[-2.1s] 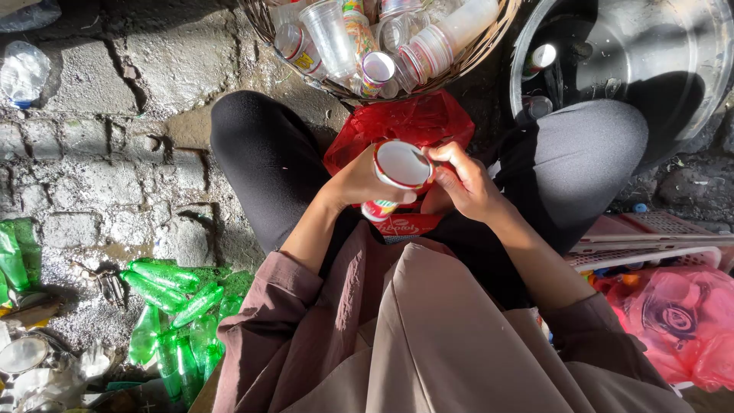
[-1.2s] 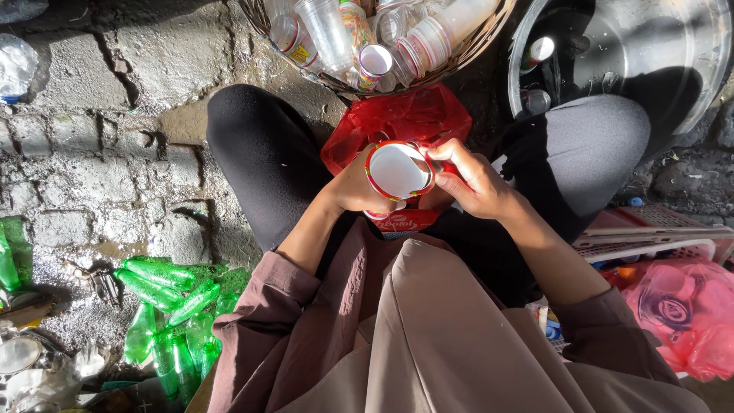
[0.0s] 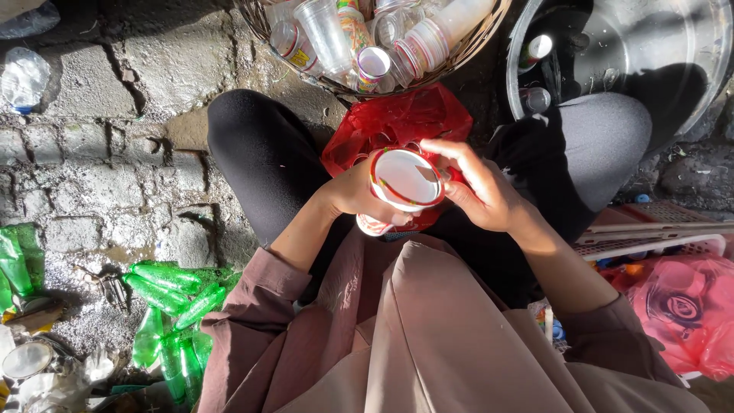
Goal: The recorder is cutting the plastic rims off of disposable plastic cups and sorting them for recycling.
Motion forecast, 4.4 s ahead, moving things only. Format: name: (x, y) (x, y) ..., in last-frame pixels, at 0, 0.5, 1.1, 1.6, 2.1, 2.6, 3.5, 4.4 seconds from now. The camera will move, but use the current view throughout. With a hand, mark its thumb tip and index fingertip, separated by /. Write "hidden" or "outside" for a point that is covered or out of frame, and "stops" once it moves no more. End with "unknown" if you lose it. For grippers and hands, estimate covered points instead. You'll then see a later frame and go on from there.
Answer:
white plastic cup with red and yellow label: (400, 187) (410, 168) (409, 179) (412, 189) (413, 171) (415, 188) (419, 194) (407, 208)
red-handled utility knife: (447, 176) (466, 173) (463, 178) (460, 180) (461, 177) (466, 180) (470, 191) (459, 190)
left hand: (404, 218)/(419, 191) (434, 205)/(421, 161) (419, 221)/(421, 183) (422, 235)/(436, 197) (433, 213)/(429, 165) (429, 232)/(437, 199) (421, 244)/(433, 209) (394, 243)/(419, 229)
right hand: (439, 185)/(424, 149) (457, 181)/(438, 142) (461, 187)/(449, 163) (459, 190)/(446, 165) (452, 190)/(438, 148) (466, 189)/(456, 162) (463, 201)/(439, 156) (460, 190)/(447, 178)

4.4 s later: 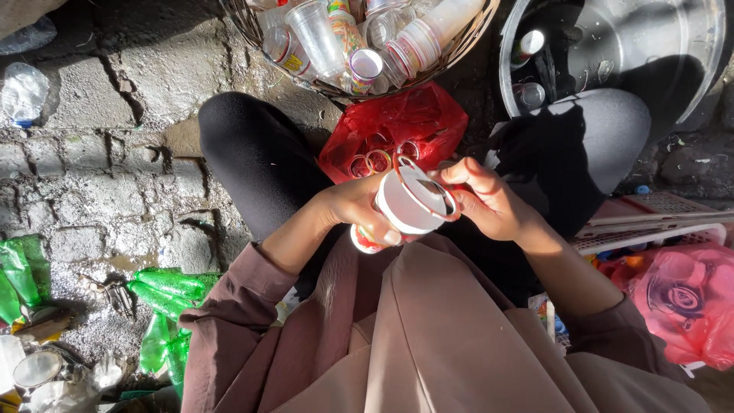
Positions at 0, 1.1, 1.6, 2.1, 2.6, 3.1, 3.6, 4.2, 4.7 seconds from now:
white plastic cup with red and yellow label: (401, 208) (386, 94) (550, 21) (535, 35) (530, 53) stops
white plastic cup with purple label: (364, 68) (364, 68) (364, 68) (366, 66) (409, 77) (389, 123) (380, 130) (391, 139) (381, 131)
red-handled utility knife: (453, 188) (428, 135) (597, 68) (555, 87) (498, 111) (421, 144) stops
left hand: (388, 243)/(413, 228) (367, 82)/(351, 69) (360, 101)/(351, 89) (357, 78)/(365, 57) (404, 74)/(394, 75) (403, 139)/(402, 134) (392, 149)/(400, 143) (404, 152)/(406, 150) (400, 145)/(403, 145)
right hand: (454, 188)/(441, 176) (408, 117)/(409, 116) (558, 26)/(578, 15) (535, 42)/(551, 21) (477, 22)/(461, 19) (425, 151)/(412, 112) (416, 157)/(405, 128) (417, 157)/(405, 117) (415, 153)/(400, 118)

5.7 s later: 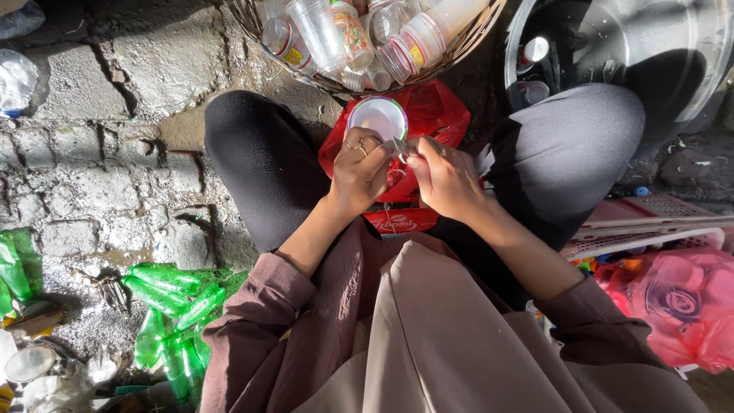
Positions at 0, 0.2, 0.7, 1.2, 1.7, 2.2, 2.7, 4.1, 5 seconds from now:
white plastic cup with purple label: (377, 128) (381, 130) (380, 129) (387, 135) (380, 130) (390, 152) (393, 146) (416, 142) (423, 197)
red-handled utility knife: (411, 153) (411, 155) (411, 150) (412, 150) (410, 150) (408, 147) (412, 144) (453, 145) (477, 196)
left hand: (394, 145)/(397, 149) (395, 148)/(399, 152) (390, 148)/(401, 145) (402, 150)/(402, 151) (400, 153)/(400, 151) (396, 146)/(398, 150) (405, 141)/(404, 146) (434, 166)/(428, 145) (447, 226)/(425, 151)
right hand: (409, 161)/(407, 152) (410, 164)/(418, 162) (418, 157)/(412, 175) (414, 155)/(410, 161) (409, 157)/(410, 160) (407, 149)/(403, 161) (416, 156)/(417, 152) (452, 151)/(437, 172) (487, 203)/(454, 154)

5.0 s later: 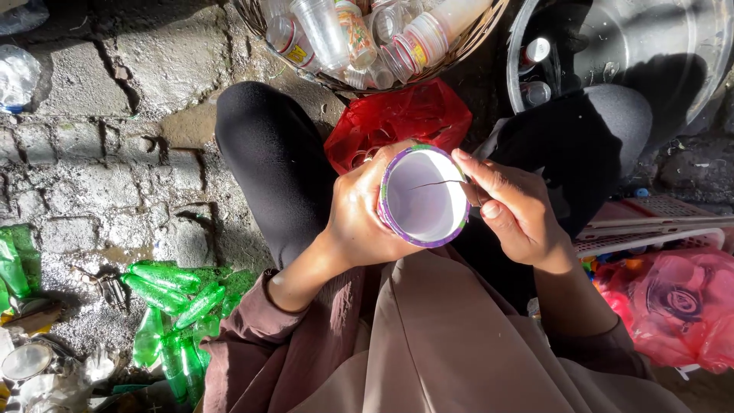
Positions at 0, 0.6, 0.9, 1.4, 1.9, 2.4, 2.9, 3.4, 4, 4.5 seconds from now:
white plastic cup with purple label: (423, 196) (436, 216) (433, 217) (433, 224) (436, 204) (438, 234) (445, 220) (433, 226) (439, 221) (439, 196)
red-handled utility knife: (478, 195) (483, 201) (486, 206) (488, 212) (483, 204) (487, 216) (496, 206) (490, 209) (490, 210) (500, 199)
left hand: (448, 226)/(425, 150) (440, 245)/(439, 181) (442, 275)/(445, 207) (426, 280)/(445, 235) (461, 253)/(459, 200) (436, 282)/(454, 251) (456, 265)/(459, 201) (422, 287)/(455, 246) (429, 268)/(456, 234) (416, 231)/(447, 186)
right hand: (488, 202)/(454, 153) (493, 210)/(461, 161) (493, 214)/(462, 166) (498, 219)/(454, 170) (490, 212)/(461, 162) (493, 226)/(466, 186) (493, 221)/(470, 160) (495, 224)/(474, 186) (495, 220)/(464, 180) (495, 214)/(481, 161)

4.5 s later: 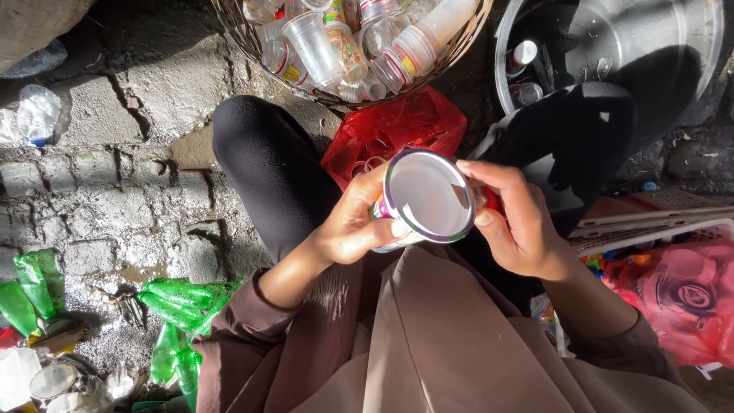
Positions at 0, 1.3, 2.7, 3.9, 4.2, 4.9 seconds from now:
white plastic cup with purple label: (422, 200) (424, 206) (425, 193) (425, 141) (392, 144) (393, 143)
red-handled utility knife: (483, 198) (480, 206) (476, 198) (465, 179) (453, 170) (439, 174)
left hand: (402, 234)/(429, 189) (449, 242)/(424, 167) (441, 231)/(434, 180) (443, 160)/(424, 164) (436, 171)/(437, 182) (412, 156)/(411, 165)
right hand: (479, 214)/(463, 164) (467, 212)/(456, 167) (470, 209)/(454, 169) (460, 185)/(466, 152) (455, 177)/(449, 135) (436, 180)/(434, 164)

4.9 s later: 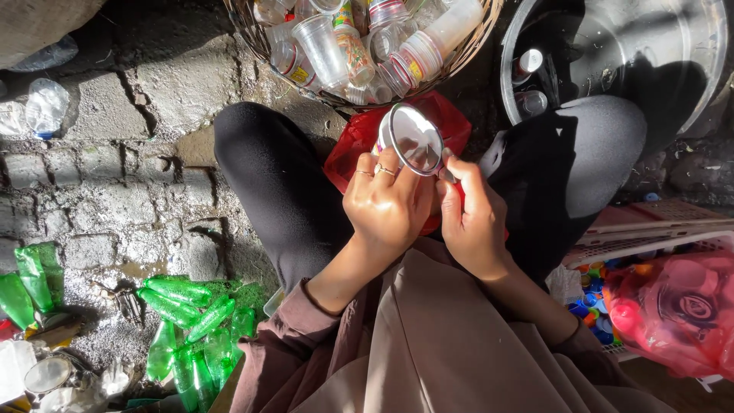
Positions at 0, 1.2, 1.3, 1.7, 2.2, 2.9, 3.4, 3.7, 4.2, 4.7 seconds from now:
white plastic cup with purple label: (407, 142) (401, 158) (396, 157) (392, 150) (351, 129) (499, 40) (541, 57) (553, 45) (553, 42) (555, 36)
red-handled utility knife: (448, 176) (442, 176) (435, 171) (421, 162) (414, 172) (536, 69) (549, 55) (559, 43) outside (456, 70)
white plastic cup with green label: hidden hidden hidden hidden hidden hidden hidden hidden outside (405, 61)
purple plastic cup rim: hidden (417, 152) (416, 145) (407, 138) (408, 164) hidden hidden hidden hidden hidden
left hand: (426, 156)/(424, 164) (420, 172)/(422, 186) (413, 168)/(411, 183) (402, 167)/(403, 173) (350, 129)/(343, 128) (349, 122)/(345, 111) (339, 125)/(338, 117) (327, 123)/(323, 113) (322, 137)/(305, 116) (435, 94)/(380, 23)
right hand: (446, 182)/(444, 165) (433, 174)/(425, 165) (429, 170)/(417, 169) (417, 166)/(412, 162) (408, 170)/(416, 176) (505, 70)/(530, 37) (541, 64)/(550, 60) (550, 50)/(558, 48) outside (428, 65)/(431, 90)

